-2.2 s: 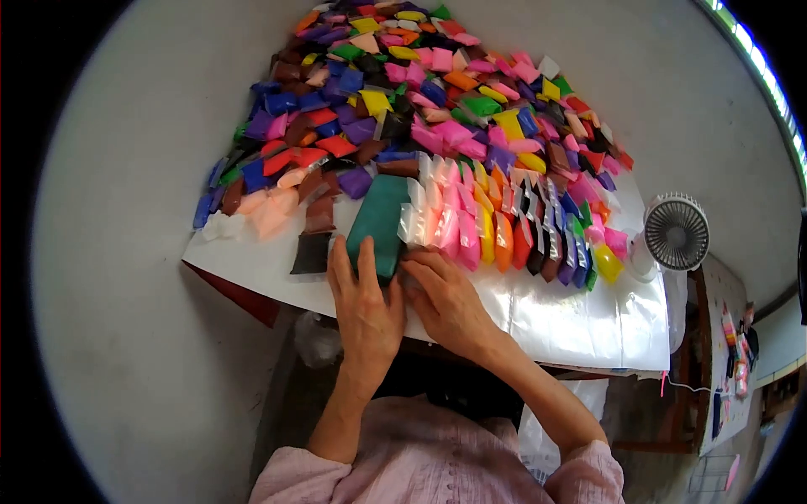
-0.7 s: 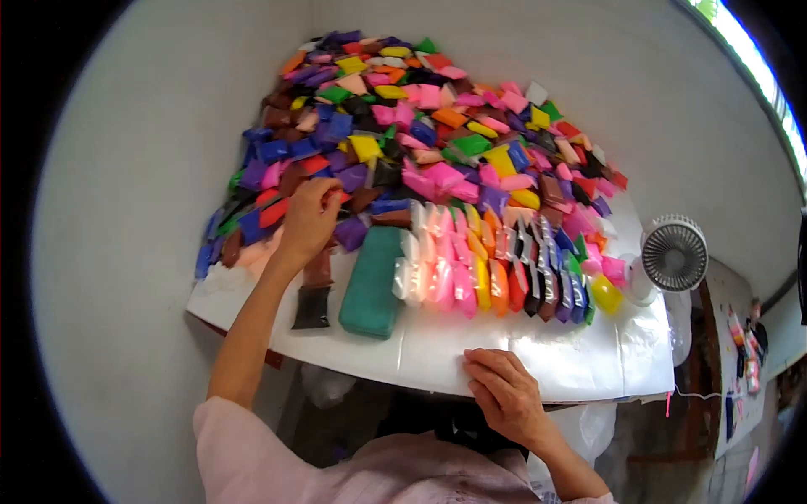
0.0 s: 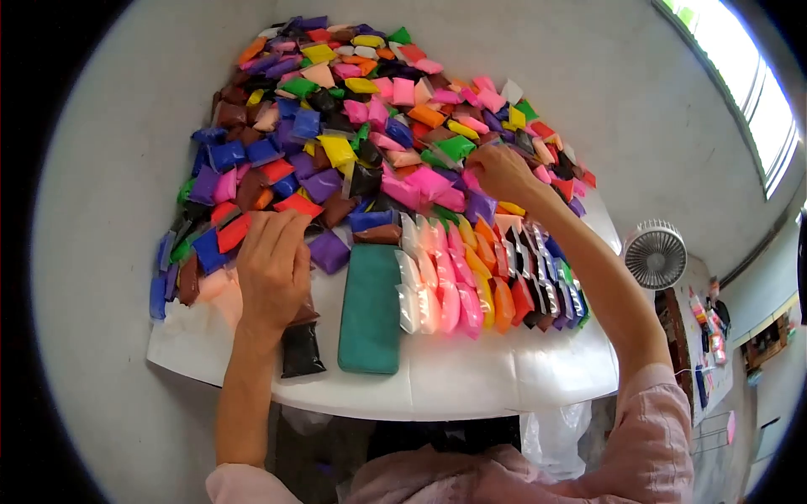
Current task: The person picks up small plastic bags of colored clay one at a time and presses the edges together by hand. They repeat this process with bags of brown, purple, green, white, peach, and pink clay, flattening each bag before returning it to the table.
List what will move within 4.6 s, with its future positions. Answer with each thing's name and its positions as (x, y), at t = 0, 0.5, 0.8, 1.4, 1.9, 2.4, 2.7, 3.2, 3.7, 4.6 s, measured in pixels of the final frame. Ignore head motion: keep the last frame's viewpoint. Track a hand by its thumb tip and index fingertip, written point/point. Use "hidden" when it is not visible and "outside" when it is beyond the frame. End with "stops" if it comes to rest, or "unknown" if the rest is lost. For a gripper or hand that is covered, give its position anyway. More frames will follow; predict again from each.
white clay bag: hidden (449, 146) (492, 174) (537, 405) (558, 422) stops
left hand: (293, 236)/(302, 217) (299, 248)/(301, 223) (290, 243)/(294, 219) (547, 427)/(529, 389) (567, 429)/(559, 427) (562, 421)/(550, 427) (556, 419)/(549, 423) (567, 432)/(557, 423) (560, 437)/(552, 421) (549, 440)/(547, 427)
right hand: (477, 165)/(472, 164) (450, 144)/(454, 135) (510, 152)/(506, 171) (570, 387)/(558, 392) (571, 421)/(564, 422) (569, 420)/(562, 428) (561, 422)/(554, 427) (562, 422)/(561, 431) (567, 417)/(561, 427) (559, 434)/(557, 426)

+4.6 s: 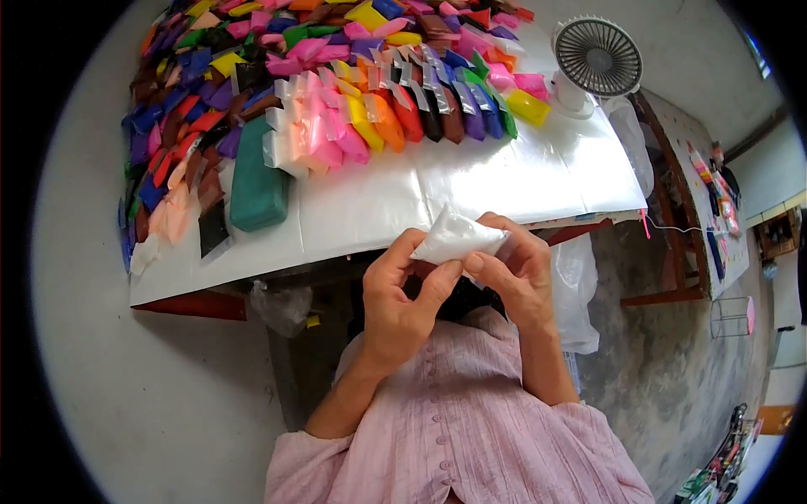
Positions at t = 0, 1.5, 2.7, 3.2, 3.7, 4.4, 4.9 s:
white clay bag: (456, 238) (454, 257) (454, 253) (450, 251) (457, 241) (466, 252) (466, 254)
left hand: (450, 261)/(447, 243) (444, 263)/(441, 264) (446, 259)/(444, 255) (439, 252)/(441, 248) (464, 254)/(456, 238) (432, 232)/(439, 237) (452, 243)/(455, 246)
right hand: (464, 252)/(466, 243) (456, 270)/(463, 272) (459, 268)/(461, 267) (457, 260)/(454, 259) (469, 253)/(464, 248) (476, 255)/(476, 246) (469, 231)/(493, 247)

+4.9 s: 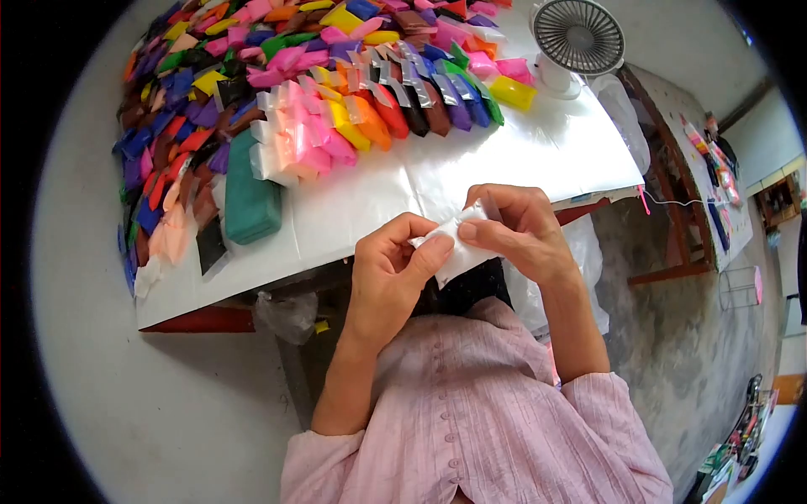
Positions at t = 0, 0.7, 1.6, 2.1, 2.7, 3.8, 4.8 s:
white clay bag: (459, 246) (455, 219) (471, 222) (462, 250) (463, 266) (461, 271) (468, 263)
left hand: (442, 236)/(447, 239) (437, 229)/(443, 233) (447, 256)/(441, 216) (445, 236)/(441, 221) (449, 237)/(447, 225) (453, 254)/(456, 243) (455, 242)/(450, 246)
right hand: (459, 222)/(486, 236) (456, 227)/(459, 227) (480, 231)/(473, 202) (470, 242)/(457, 213) (476, 245)/(461, 219) (476, 256)/(483, 254) (486, 252)/(491, 245)

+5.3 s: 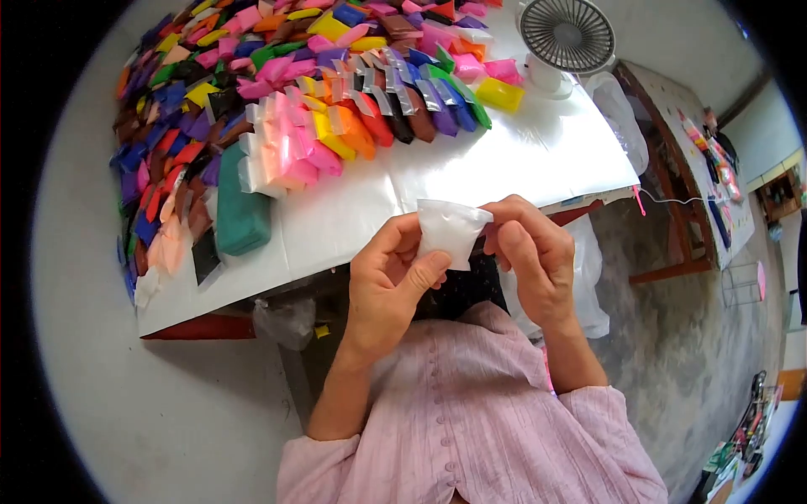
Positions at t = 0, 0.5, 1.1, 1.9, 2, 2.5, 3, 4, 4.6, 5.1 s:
white clay bag: (449, 232) (448, 233) (440, 253) (432, 232) (430, 227) (441, 212) (418, 218) (408, 225) (274, 210) (260, 215)
left hand: (446, 255)/(442, 221) (439, 251)/(436, 209) (437, 272)/(435, 233) (408, 247)/(411, 212) (401, 239)/(410, 206) (414, 253)/(409, 234) (403, 247)/(397, 246) (377, 259)/(371, 250) (258, 263)/(238, 244) (256, 236)/(240, 228)
right hand: (487, 231)/(480, 223) (461, 231)/(461, 197) (450, 229)/(440, 224) (451, 240)/(452, 202) (437, 260)/(443, 204) (452, 213)/(454, 195) (441, 251)/(456, 239) (419, 244)/(409, 232) (281, 235)/(274, 183) (287, 239)/(280, 208)

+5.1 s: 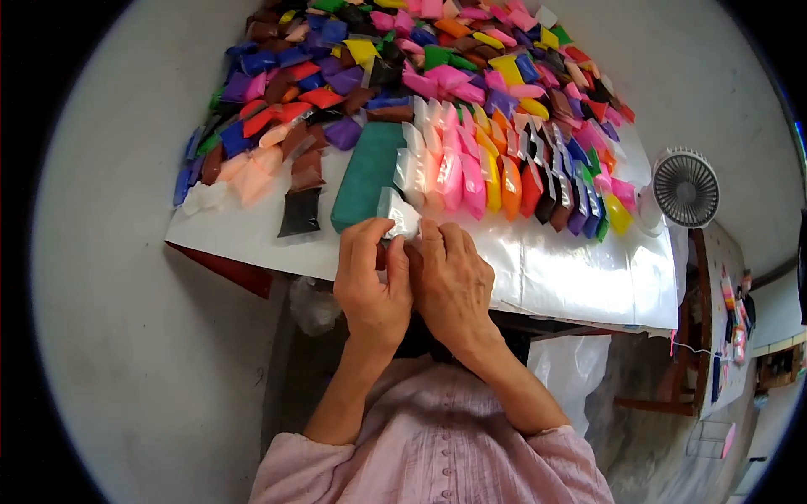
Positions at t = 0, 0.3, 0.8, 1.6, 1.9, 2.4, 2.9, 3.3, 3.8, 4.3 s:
peach clay bag: (256, 175) (256, 175) (256, 175) (256, 175) (257, 167) (247, 178) (472, 281) (491, 296) (503, 318) (510, 327)
left hand: (397, 237)/(386, 220) (396, 230)/(390, 214) (396, 231)/(379, 208) (257, 209)/(244, 197) (269, 178)/(240, 181) (259, 199)/(223, 177) (458, 325)/(442, 267) (473, 321)/(475, 303) (488, 334)/(486, 324) (486, 328)/(490, 304)
right hand: (416, 253)/(427, 222) (416, 245)/(428, 228) (414, 245)/(426, 233) (435, 277)/(443, 258) (435, 277)/(442, 259) (435, 284)/(443, 265) (455, 316)/(457, 295) (483, 323)/(486, 309) (496, 328)/(502, 320) (499, 337)/(514, 309)

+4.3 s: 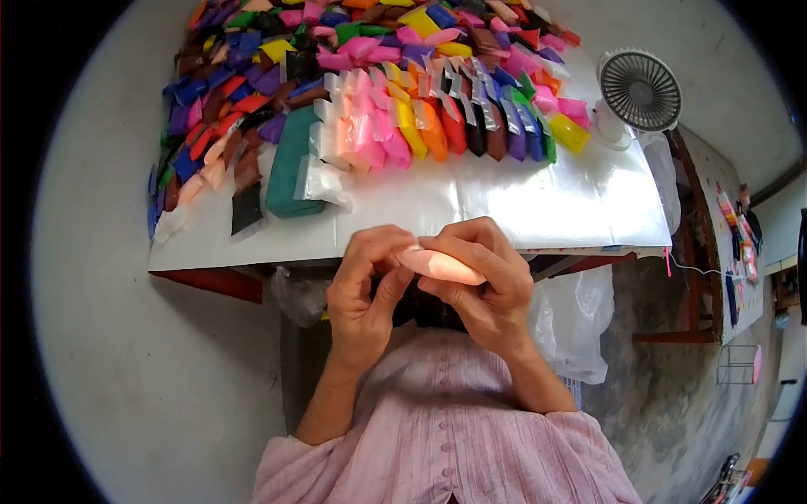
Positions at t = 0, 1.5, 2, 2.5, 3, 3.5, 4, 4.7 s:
peach clay bag: (440, 265) (429, 238) (438, 243) (410, 212) (352, 182) (349, 179) (353, 180) (355, 182)
left hand: (414, 271)/(409, 244) (414, 269)/(409, 268) (411, 276)/(405, 262) (355, 253)/(353, 233) (339, 250)/(344, 234) (336, 251)/(343, 236) (298, 246)/(302, 231) (265, 94)/(275, 87)
right hand: (423, 276)/(426, 241) (448, 271)/(458, 268) (458, 276)/(463, 262) (414, 238)/(425, 224) (364, 208)/(377, 208) (362, 204)/(373, 200) (369, 213)/(379, 200) (411, 214)/(420, 214)

